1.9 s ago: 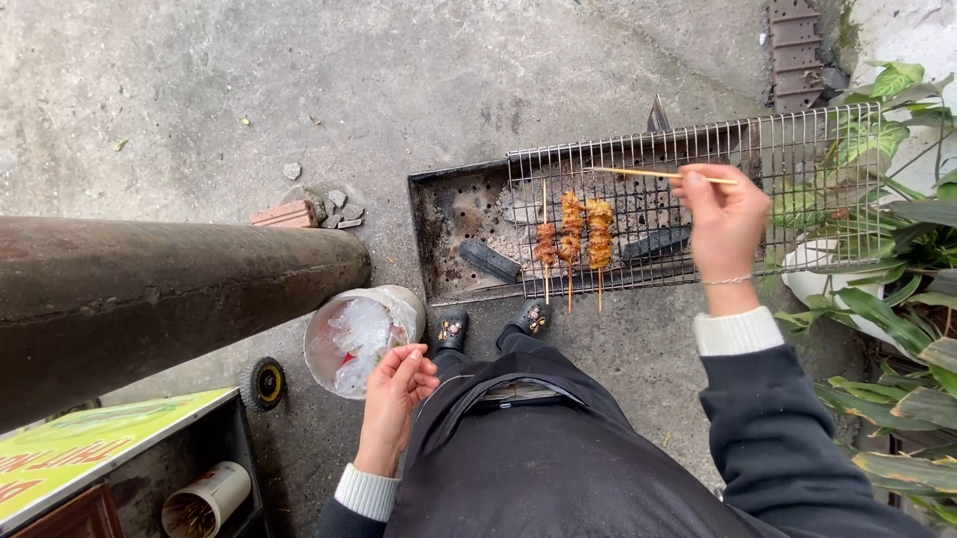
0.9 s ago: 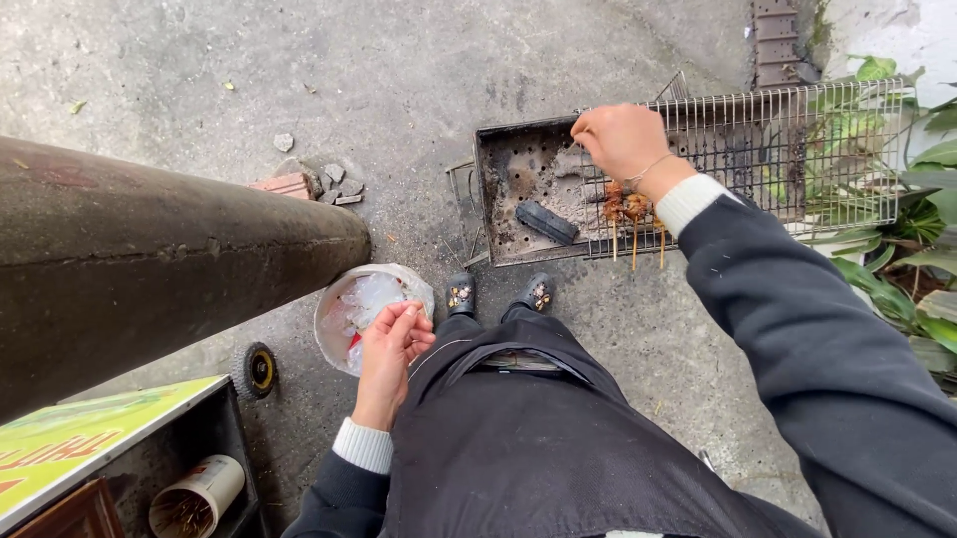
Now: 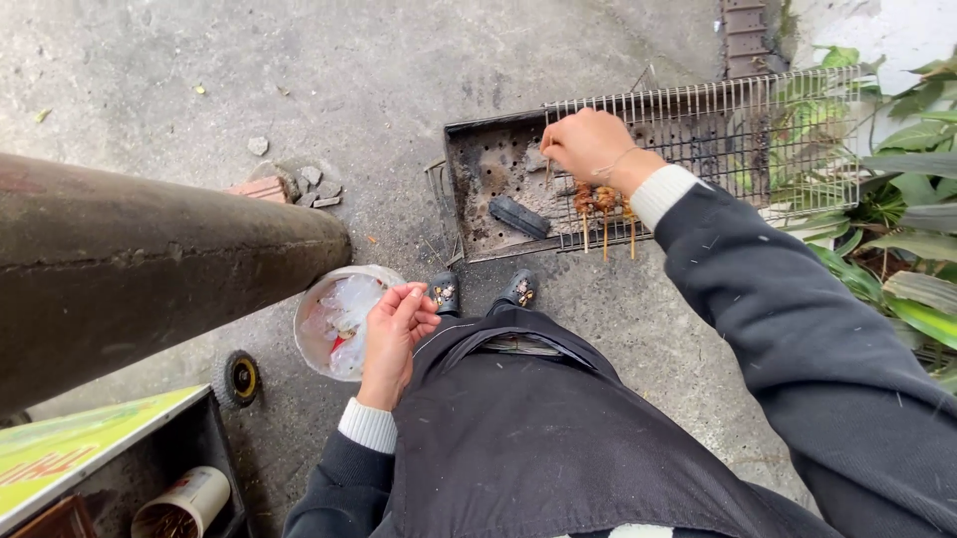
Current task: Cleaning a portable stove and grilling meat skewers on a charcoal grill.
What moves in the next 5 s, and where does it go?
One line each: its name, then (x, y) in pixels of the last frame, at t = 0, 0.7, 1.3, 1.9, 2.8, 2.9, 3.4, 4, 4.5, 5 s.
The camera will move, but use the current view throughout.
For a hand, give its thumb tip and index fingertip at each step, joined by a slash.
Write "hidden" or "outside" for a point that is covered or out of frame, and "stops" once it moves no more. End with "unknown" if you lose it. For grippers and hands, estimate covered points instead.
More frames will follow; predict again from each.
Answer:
bare bamboo stick: (547, 167) (682, 201) (680, 206) (675, 215) (705, 149) (670, 141) (663, 137) (729, 149) (684, 202) (678, 205)
left hand: (418, 290)/(424, 286) (455, 259)/(459, 257) (451, 266)/(455, 263) (452, 268)/(455, 266) (461, 280)/(462, 281) (465, 284)/(466, 283) (461, 294)/(463, 294) (458, 297)/(460, 296) stops
right hand: (547, 151)/(552, 153) (698, 198)/(692, 194) (689, 206)/(685, 203) (690, 213)/(685, 208) (732, 150)/(721, 145) (687, 131)/(676, 134) (673, 115)/(666, 127) (760, 118)/(747, 135) (707, 193)/(699, 191) (701, 198)/(694, 195)

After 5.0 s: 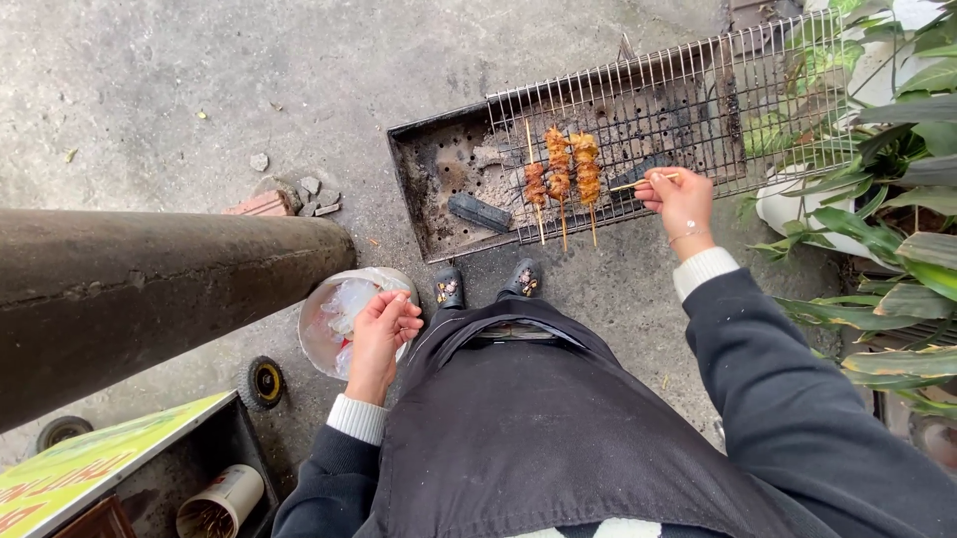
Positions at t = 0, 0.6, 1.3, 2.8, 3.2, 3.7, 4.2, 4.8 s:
bare bamboo stick: (636, 184) (647, 183) hidden hidden hidden (469, 133) (504, 205) (718, 177)
left hand: (402, 297)/(407, 294) (406, 291)/(411, 289) (349, 321)/(358, 318) (318, 352)/(324, 351) (310, 363)/(318, 360) (318, 347)/(324, 347) (336, 324)/(344, 319) (389, 295)/(394, 295)
right hand: (659, 174)/(651, 172) (669, 180)/(662, 176) (463, 156)/(471, 162) (478, 110)/(482, 126) (457, 100)/(475, 107) (454, 114)/(463, 123) (511, 214)/(508, 208) (710, 230)/(718, 226)

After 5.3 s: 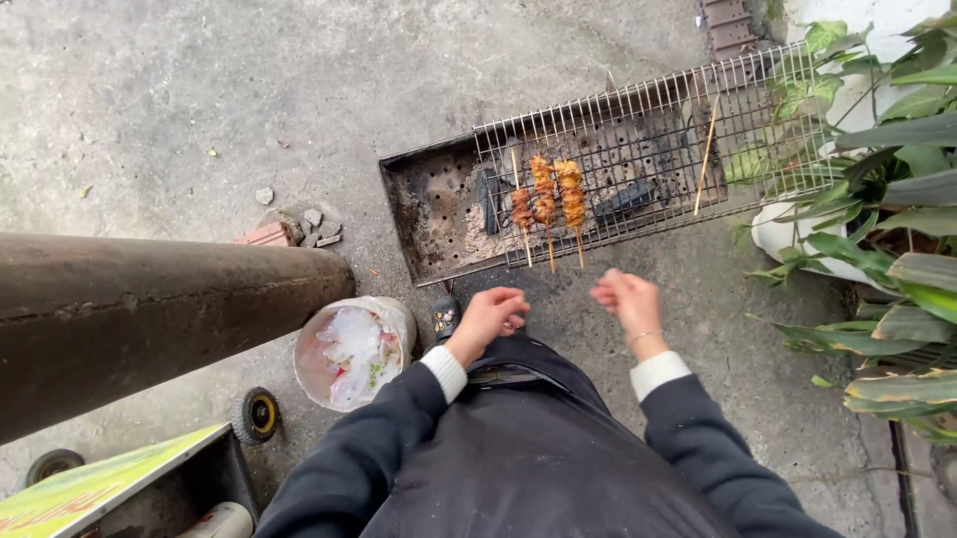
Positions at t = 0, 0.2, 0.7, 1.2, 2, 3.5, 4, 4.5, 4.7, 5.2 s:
left hand: (523, 297)/(521, 292) (554, 279)/(547, 272) (558, 265)/(551, 263) (559, 263)/(557, 262) (523, 317)/(521, 316) (405, 392)/(407, 392) unknown
right hand: (614, 268)/(604, 274) (591, 261)/(580, 261) (577, 254)/(575, 251) (566, 255)/(570, 252) (687, 181)/(695, 179) (685, 173)/(696, 156) (595, 484)/(589, 492) outside outside (583, 373)/(574, 373)

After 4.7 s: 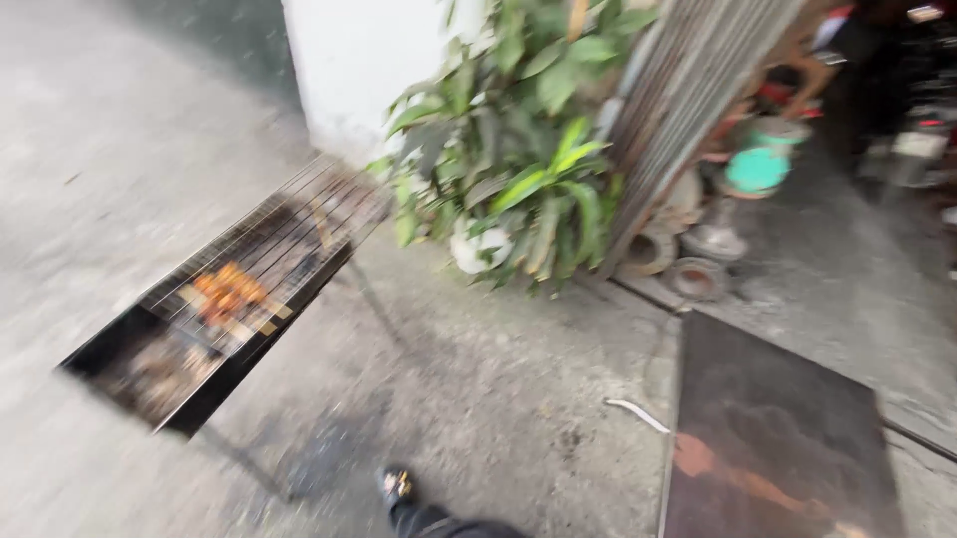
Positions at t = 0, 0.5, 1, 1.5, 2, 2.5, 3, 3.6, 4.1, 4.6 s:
browned meat skewer: (223, 294) (223, 294) (223, 294) (223, 294) (235, 294) (240, 305) stops
left hand: (365, 493)/(362, 491) outside (264, 482)/(272, 487) (258, 462)/(266, 468) (247, 480)/(253, 487) (250, 494)/(255, 500) (247, 492)/(253, 498) (266, 506)/(270, 512) (264, 513)/(268, 520) (267, 520)/(271, 526)
right hand: (669, 459)/(674, 447) (371, 375)/(370, 383) (257, 337)/(263, 338) (246, 331)/(260, 332) (276, 330)/(279, 331) (277, 336)/(280, 339) (298, 311)/(300, 312) stops

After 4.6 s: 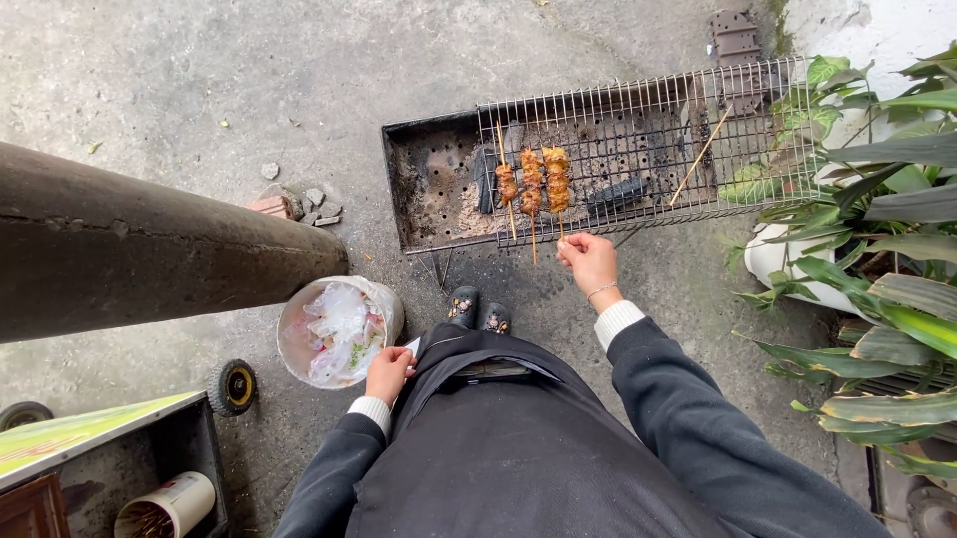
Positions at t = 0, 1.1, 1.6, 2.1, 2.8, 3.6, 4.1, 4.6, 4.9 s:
left hand: (411, 351)/(410, 351) (342, 435)/(348, 434) (270, 527)/(276, 526) (284, 510)/(290, 509) (272, 529)/(279, 526) outside outside outside outside
right hand: (561, 243)/(560, 239) (547, 366)/(542, 377) (430, 380)/(435, 412) (485, 309)/(481, 301) (479, 331)/(477, 336) (203, 477)/(217, 477) outside outside outside

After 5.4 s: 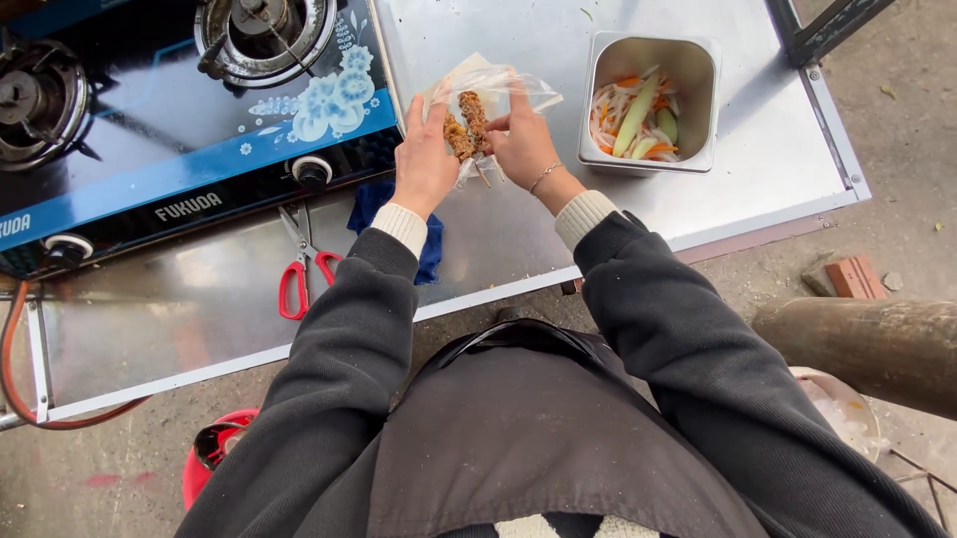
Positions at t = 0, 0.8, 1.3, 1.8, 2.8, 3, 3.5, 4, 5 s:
long golden-brown meat skewer: (456, 138) (465, 143) (491, 199) (495, 193) (474, 150) (460, 131) hidden hidden hidden
dark brown meat skewer: (474, 120) (474, 120) (474, 120) (474, 120) (474, 120) (474, 120) (480, 135) (485, 178) (493, 157)
left hand: (440, 158)/(444, 104) (452, 171)/(454, 118) (445, 187)/(456, 129) (445, 186)/(451, 133) (445, 151)/(459, 94) (437, 139)/(455, 79) (441, 138)/(463, 72) (470, 134)/(467, 138) (475, 145)/(478, 146)
right hand: (492, 132)/(509, 72) (486, 184)/(487, 169) (524, 264)/(527, 252) (528, 260)/(530, 248) (505, 198)/(510, 199) (495, 165)/(506, 180) (512, 188)/(514, 200) (525, 235)/(525, 239) (530, 226)/(532, 231)

